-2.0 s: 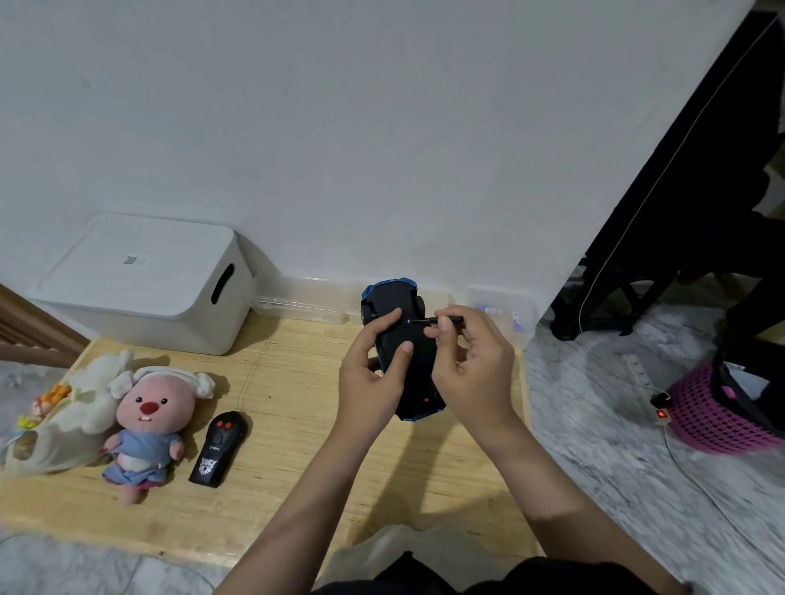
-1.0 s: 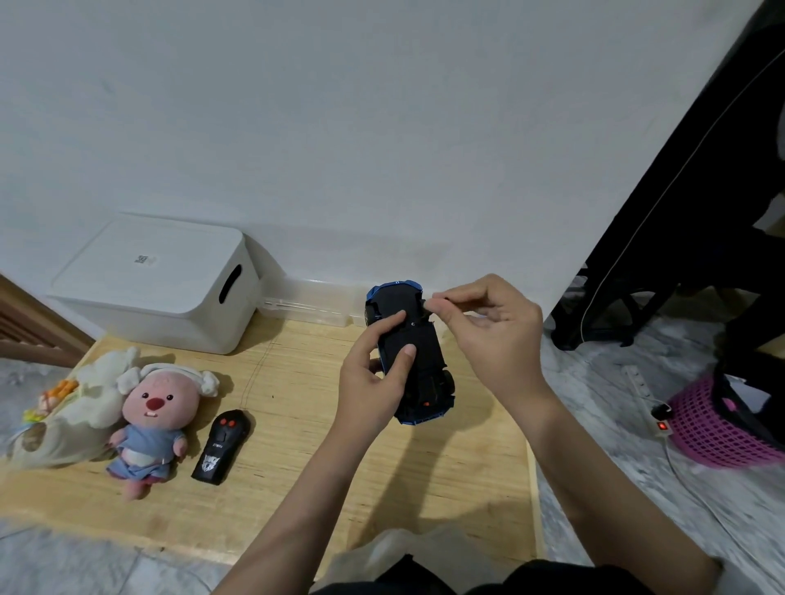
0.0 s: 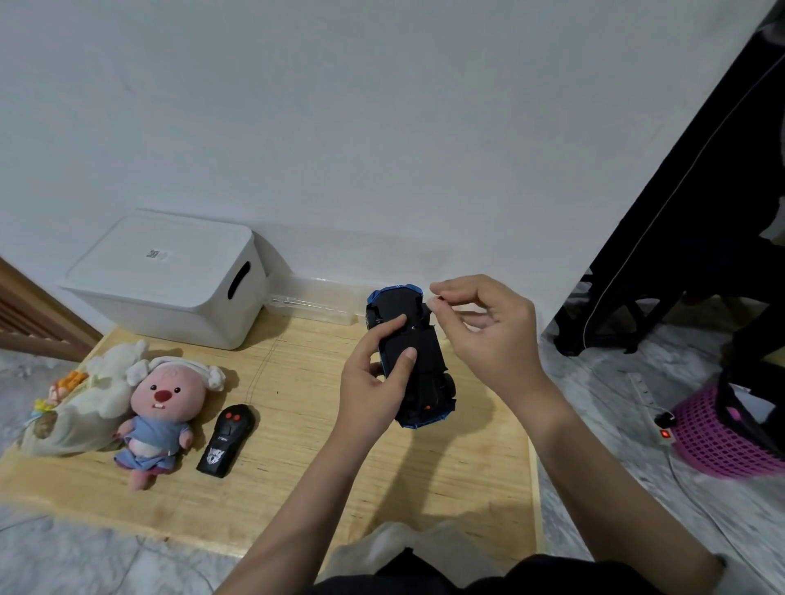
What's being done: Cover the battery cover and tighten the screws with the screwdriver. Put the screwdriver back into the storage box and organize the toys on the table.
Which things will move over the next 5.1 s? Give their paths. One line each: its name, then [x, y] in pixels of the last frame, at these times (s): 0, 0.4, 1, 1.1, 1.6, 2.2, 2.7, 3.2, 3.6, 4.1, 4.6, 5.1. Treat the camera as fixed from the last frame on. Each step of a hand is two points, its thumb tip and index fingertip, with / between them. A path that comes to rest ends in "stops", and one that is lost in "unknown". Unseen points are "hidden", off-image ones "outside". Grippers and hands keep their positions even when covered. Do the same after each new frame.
blue toy car: [411, 356] [406, 357] [405, 363] [407, 363] [404, 359] [403, 363] [409, 376] [399, 391] [367, 397] [365, 388] [371, 404] [358, 422]
small black screwdriver: [428, 312] [425, 312] [424, 315] [425, 314] [421, 310] [436, 317] [447, 323] [455, 332] [447, 379] [434, 395] [431, 407] [404, 388]
left hand: [411, 350]/[408, 317] [407, 345]/[402, 321] [405, 349]/[402, 325] [405, 349]/[401, 325] [403, 347]/[398, 322] [401, 351]/[399, 325] [397, 367]/[402, 327] [399, 387]/[358, 325] [378, 400]/[362, 366] [378, 398]/[361, 357] [378, 413]/[374, 368] [366, 378]/[362, 361]
right hand: [436, 301]/[437, 298] [433, 307]/[431, 295] [430, 315]/[425, 304] [432, 314]/[427, 305] [428, 311]/[422, 297] [415, 312]/[445, 319] [460, 302]/[482, 316] [454, 343]/[450, 336] [442, 374]/[435, 368] [426, 388]/[428, 384] [423, 399]/[426, 397] [401, 378]/[401, 374]

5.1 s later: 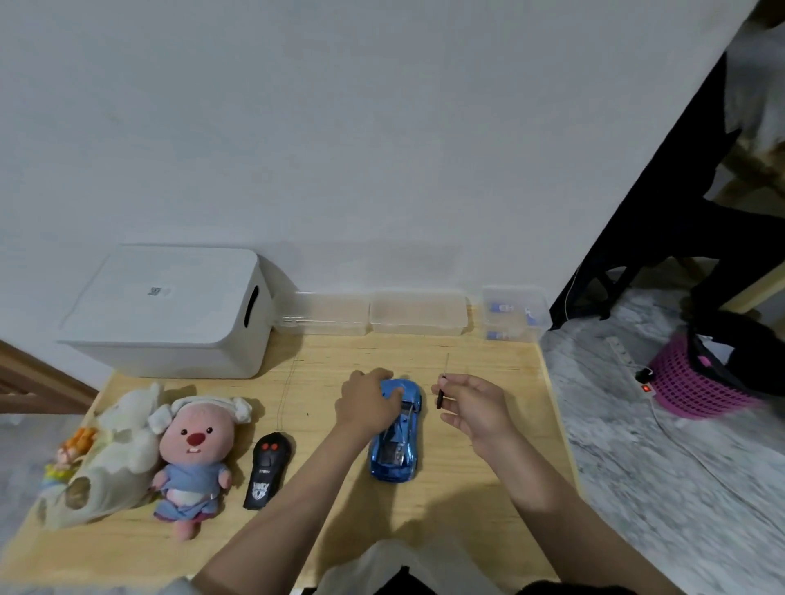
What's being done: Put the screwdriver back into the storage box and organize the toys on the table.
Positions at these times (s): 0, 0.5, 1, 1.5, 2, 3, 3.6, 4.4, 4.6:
small black screwdriver: [442, 390] [365, 338] [362, 313] [358, 296] [342, 314] [351, 308] stops
left hand: [400, 386]/[390, 370] [303, 330]/[302, 295] [298, 318]/[316, 285] [299, 338]/[305, 280] [299, 328]/[306, 279] [297, 350]/[310, 332] [301, 325]/[293, 296] [134, 308]/[85, 281] [133, 309]/[88, 285]
right hand: [439, 381]/[438, 378] [360, 326]/[357, 324] [353, 307]/[348, 306] [348, 289]/[347, 287] [346, 307]/[341, 304] [361, 324]/[340, 314] [332, 309]/[320, 296] [208, 293]/[247, 286] [207, 289]/[249, 272]

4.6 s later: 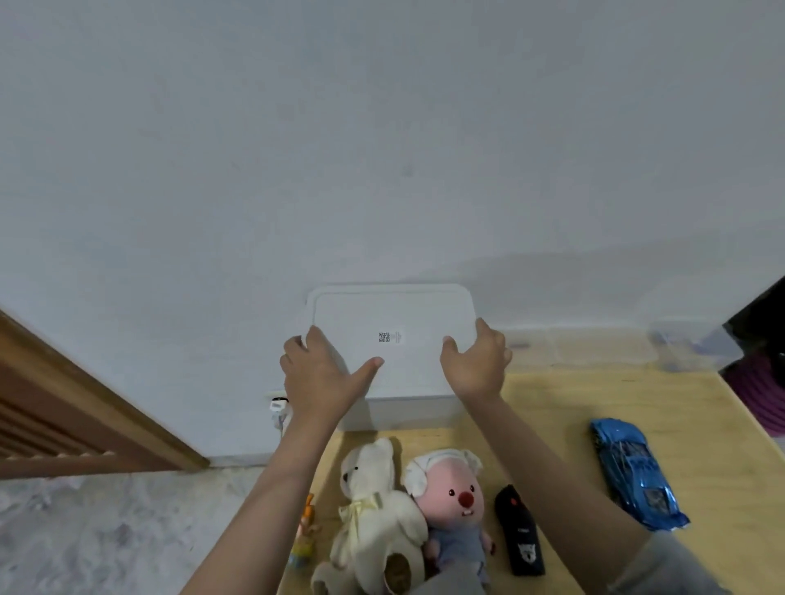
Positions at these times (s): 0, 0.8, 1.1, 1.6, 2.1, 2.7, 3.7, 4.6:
white bin lid with QR sticker: [391, 339] [520, 357] [709, 419] [773, 539] stops
white teddy bear: [374, 524] [374, 524] [374, 524] [374, 524] [374, 524] [374, 524] [385, 523] [383, 441]
pink plush in blue dress: [450, 515] [450, 515] [450, 515] [450, 515] [450, 515] [450, 515] [448, 521] [452, 414]
left hand: [381, 361]/[316, 337] [522, 388]/[452, 346] [758, 475]/[651, 400] outside/[752, 544] outside/[739, 519] [474, 448]/[431, 410] [404, 492]/[357, 436] [374, 409]/[363, 352]
right hand: [450, 336]/[480, 316] [570, 363]/[593, 341] [772, 430]/outside outside outside [514, 417]/[517, 374] [432, 509]/[427, 451] [430, 401]/[434, 341]

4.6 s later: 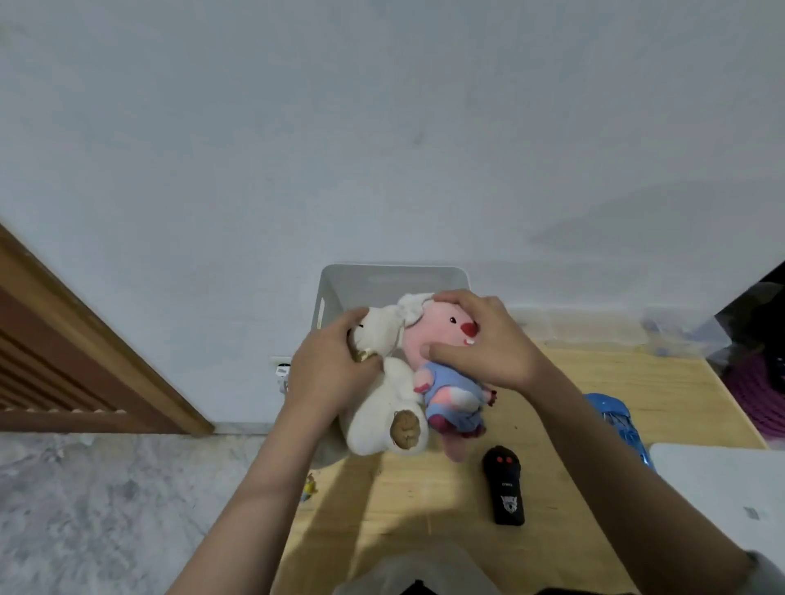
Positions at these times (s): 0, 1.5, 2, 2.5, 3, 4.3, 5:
white teddy bear: [383, 386] [387, 332] [375, 327] stops
pink plush in blue dress: [446, 366] [428, 334] [429, 326] stops
small orange-haired figurine: [308, 486] [308, 486] [313, 463] [319, 442] [339, 319] hidden [357, 327]
black remote control: [504, 485] [504, 485] [495, 474] [508, 463] [485, 332] [419, 347] [439, 343]
left hand: [376, 354]/[369, 305] [386, 301]/[372, 283] [322, 454]/[299, 422] [325, 454]/[314, 420] [348, 323]/[333, 297] [355, 335]/[370, 328] [422, 323]/[411, 312]
right hand: [427, 346]/[434, 295] [436, 300]/[439, 285] [483, 484]/[508, 434] [493, 484]/[515, 437] [471, 352]/[491, 307] [414, 344]/[406, 336] [466, 309]/[449, 287]

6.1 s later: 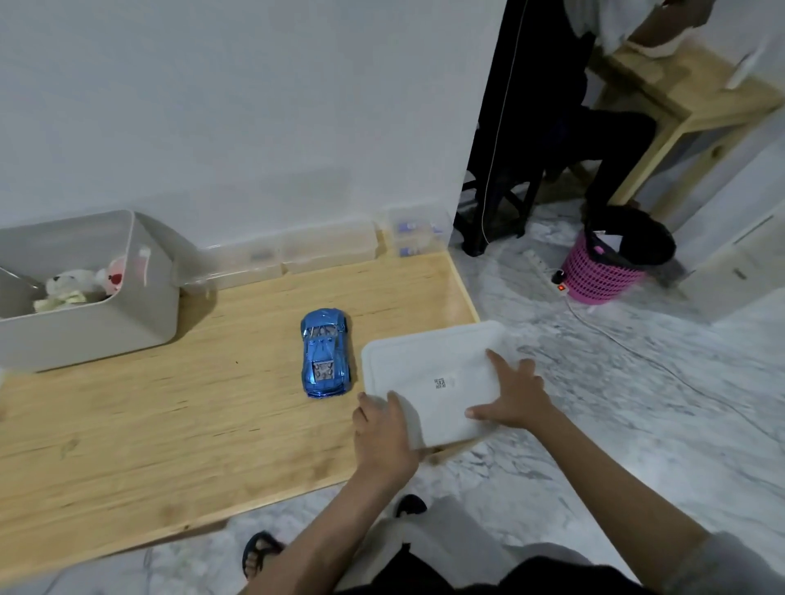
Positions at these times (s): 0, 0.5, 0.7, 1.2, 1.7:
white bin lid with QR sticker: [442, 384] [422, 315] [341, 298] [114, 274] [122, 272]
left hand: [435, 452]/[387, 387] [381, 383]/[349, 335] [269, 381]/[239, 344] outside outside
right hand: [464, 412]/[491, 348] [428, 348]/[464, 281] [311, 334]/[356, 262] [29, 293]/[64, 247] [37, 281]/[76, 244]

